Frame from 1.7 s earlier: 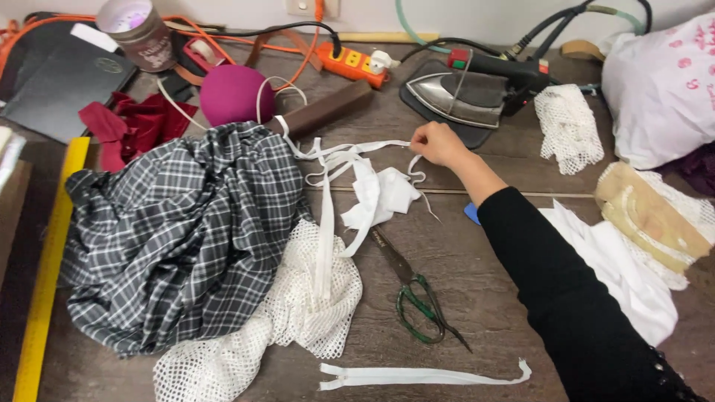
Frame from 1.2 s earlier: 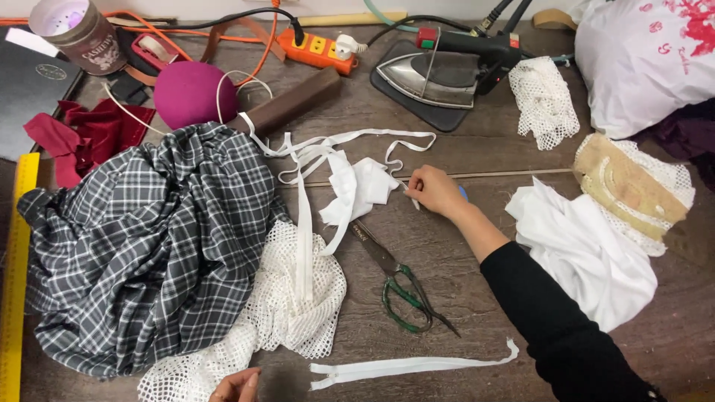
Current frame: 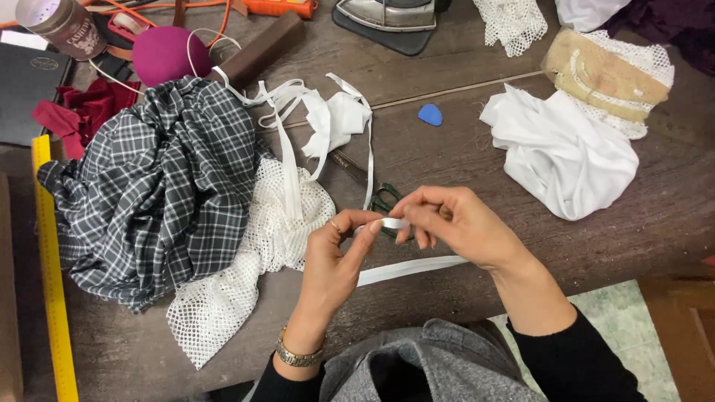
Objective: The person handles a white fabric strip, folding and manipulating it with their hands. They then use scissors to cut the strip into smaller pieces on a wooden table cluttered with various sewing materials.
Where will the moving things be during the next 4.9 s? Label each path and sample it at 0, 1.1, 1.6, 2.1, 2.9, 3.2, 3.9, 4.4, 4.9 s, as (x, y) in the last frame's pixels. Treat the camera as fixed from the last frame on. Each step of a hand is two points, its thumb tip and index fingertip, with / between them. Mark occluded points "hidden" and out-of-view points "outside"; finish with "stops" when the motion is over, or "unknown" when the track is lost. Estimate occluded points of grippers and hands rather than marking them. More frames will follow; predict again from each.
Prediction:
white fabric strip: (380, 221) (344, 188) (316, 202) (317, 212) (347, 186) (338, 194) (311, 214) (296, 213) (311, 207)
white fabric strip: (246, 100) (246, 100) (246, 100) (246, 100) (246, 100) (246, 100) (246, 100) (240, 63) (434, 19)
left hand: (381, 226)/(385, 220) (240, 247)/(256, 246) (120, 250)/(139, 253) unknown
right hand: (404, 211)/(392, 219) (447, 96)/(431, 96) (463, 116)/(461, 92) (465, 129)/(474, 94) (375, 170)/(362, 159) (348, 183)/(337, 181) (296, 116)/(295, 122) (253, 66)/(253, 68) outside

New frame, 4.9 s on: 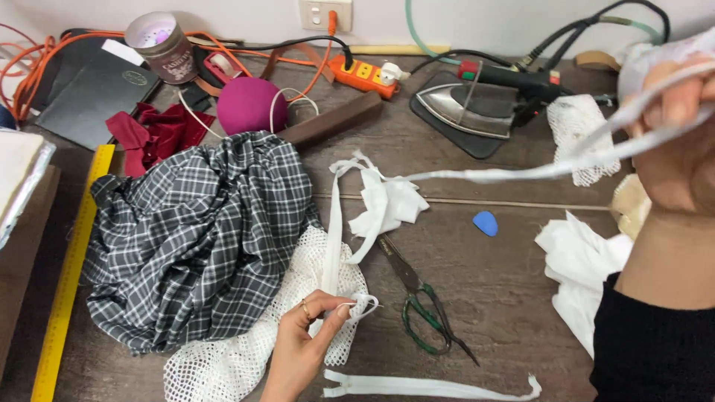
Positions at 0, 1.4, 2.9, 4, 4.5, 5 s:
white fabric strip: (360, 306) (383, 331) (370, 335) (345, 334) (346, 345) (351, 344)
white fabric strip: (547, 170) (417, 227) stops
green-handled scissors: (416, 291) (416, 291) (417, 293) (471, 337) (440, 380) (440, 375)
left hand: (346, 308)/(355, 309) (367, 349)/(374, 345) (373, 352)/(377, 346) (337, 336)/(348, 336) (341, 342)/(353, 349) (351, 346)/(356, 353)
right hand: outside/(693, 94) (591, 339)/(578, 328) (435, 322)/(432, 308) (470, 378)/(462, 342) outside/(439, 401) outside/(447, 400)

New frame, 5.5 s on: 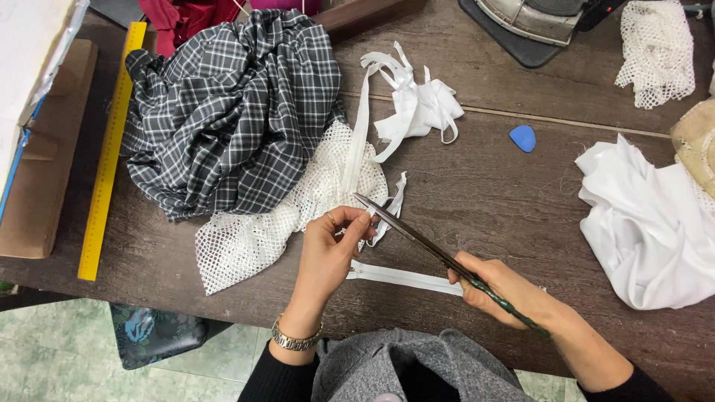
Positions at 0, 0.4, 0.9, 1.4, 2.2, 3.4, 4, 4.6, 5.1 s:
white fabric strip: (371, 216) (371, 216) (376, 218) (341, 217) (373, 233) (421, 251) (420, 252) (397, 243) (380, 231)
green-handled scissors: (452, 266) (453, 266) (458, 268) (531, 239) (537, 223) (544, 233) (544, 233) (528, 219) (512, 238)
white zipper: (422, 281) (422, 281) (422, 281) (422, 281) (422, 281) (412, 317) (417, 286) (458, 263) (458, 263)
left hand: (369, 215)/(374, 226) (370, 215)/(376, 226) (376, 215)/(382, 227) (334, 214)/(343, 212) (384, 242)/(383, 219) (399, 253)/(404, 248) (399, 253)/(402, 242) (388, 257)/(397, 241) (376, 236)/(368, 220)
right hand: (459, 291)/(454, 286) (456, 289)/(455, 286) (454, 291)/(464, 292) (511, 260)/(533, 244) (556, 251)/(566, 260) (445, 245)/(406, 209) (428, 260)/(417, 230) (551, 258)/(551, 219) (497, 259)/(497, 250)

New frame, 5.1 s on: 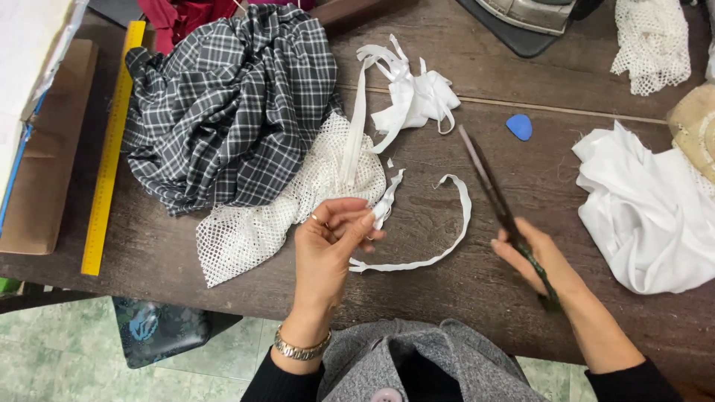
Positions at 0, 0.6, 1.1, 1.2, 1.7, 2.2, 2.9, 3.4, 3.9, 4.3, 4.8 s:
white fabric strip: (377, 217) (383, 208) (387, 213) (391, 214) (385, 221) (388, 218) (395, 217) (407, 239) (410, 235) (413, 235) (414, 246)
green-handled scissors: (509, 226) (455, 258) (459, 263) (463, 265) (534, 215) (530, 211) (536, 204) stops
white zipper: (452, 247) (452, 247) (452, 247) (452, 247) (452, 247) (452, 247) (415, 264) (433, 270) (429, 268) (425, 268) (424, 265)
left hand: (372, 221)/(364, 206) (378, 211)/(363, 210) (382, 216)/(363, 216) (384, 217)/(366, 216) (379, 226)/(385, 216) (382, 228)/(380, 213) (388, 227)/(397, 231) (407, 252)/(407, 247) (405, 242)/(400, 225) (408, 242)/(403, 231) (409, 244)/(413, 234)
right hand: (495, 248)/(495, 239) (460, 277)/(453, 280) (461, 276)/(459, 288) (463, 275)/(458, 287) (520, 236)/(540, 207) (525, 228)/(536, 196) (416, 214)/(417, 211) (419, 240)/(415, 236) (420, 240)/(411, 236) (417, 240)/(412, 238) (424, 244)/(417, 245)

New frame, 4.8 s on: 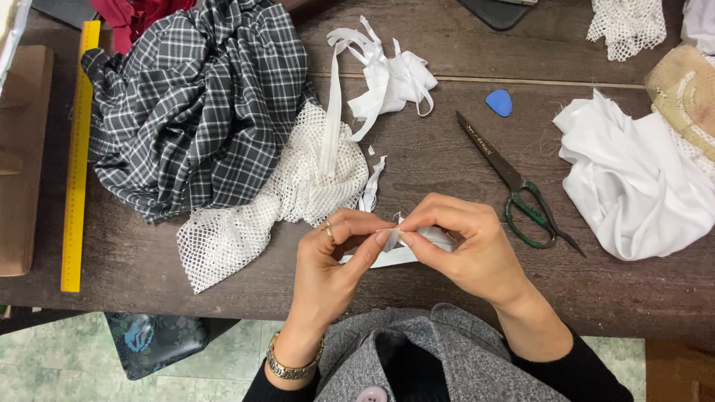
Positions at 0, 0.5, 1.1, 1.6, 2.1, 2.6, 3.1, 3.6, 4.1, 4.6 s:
white zipper: (402, 256) (403, 256) (406, 251) (406, 250) (409, 255) (409, 256) (405, 251) (410, 235) (410, 251) (416, 254)
left hand: (388, 235)/(391, 225) (387, 242)/(388, 232) (390, 247)/(391, 232) (386, 245)/(390, 233) (389, 243)/(385, 230) (396, 242)/(391, 223) (396, 234)/(392, 227) (381, 229)/(376, 225) (384, 228)/(386, 226) (386, 228)/(392, 227)
right hand: (403, 234)/(396, 236) (402, 238)/(397, 236) (405, 235)/(397, 235) (404, 235)/(395, 233) (412, 228)/(398, 226) (405, 232)/(399, 234) (403, 231)/(400, 232) (412, 241)/(402, 209) (404, 244)/(399, 237) (407, 245)/(403, 242)

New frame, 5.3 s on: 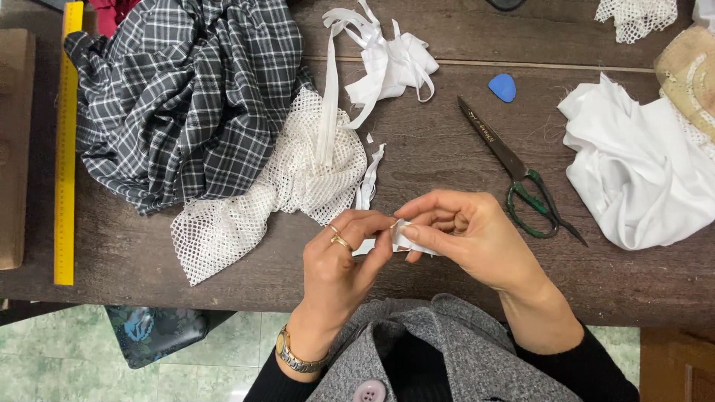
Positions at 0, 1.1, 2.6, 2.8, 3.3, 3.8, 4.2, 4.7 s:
white zipper: (416, 246) (415, 244) (410, 269) (410, 272) (408, 255) (415, 235) (415, 235) (422, 233)
right hand: (405, 235)/(398, 218) (406, 233)/(400, 226) (406, 227)/(408, 229) (404, 227)/(406, 230) (401, 227)/(407, 224) (401, 230)/(407, 224) (400, 232)/(409, 223) (400, 226)/(417, 229)

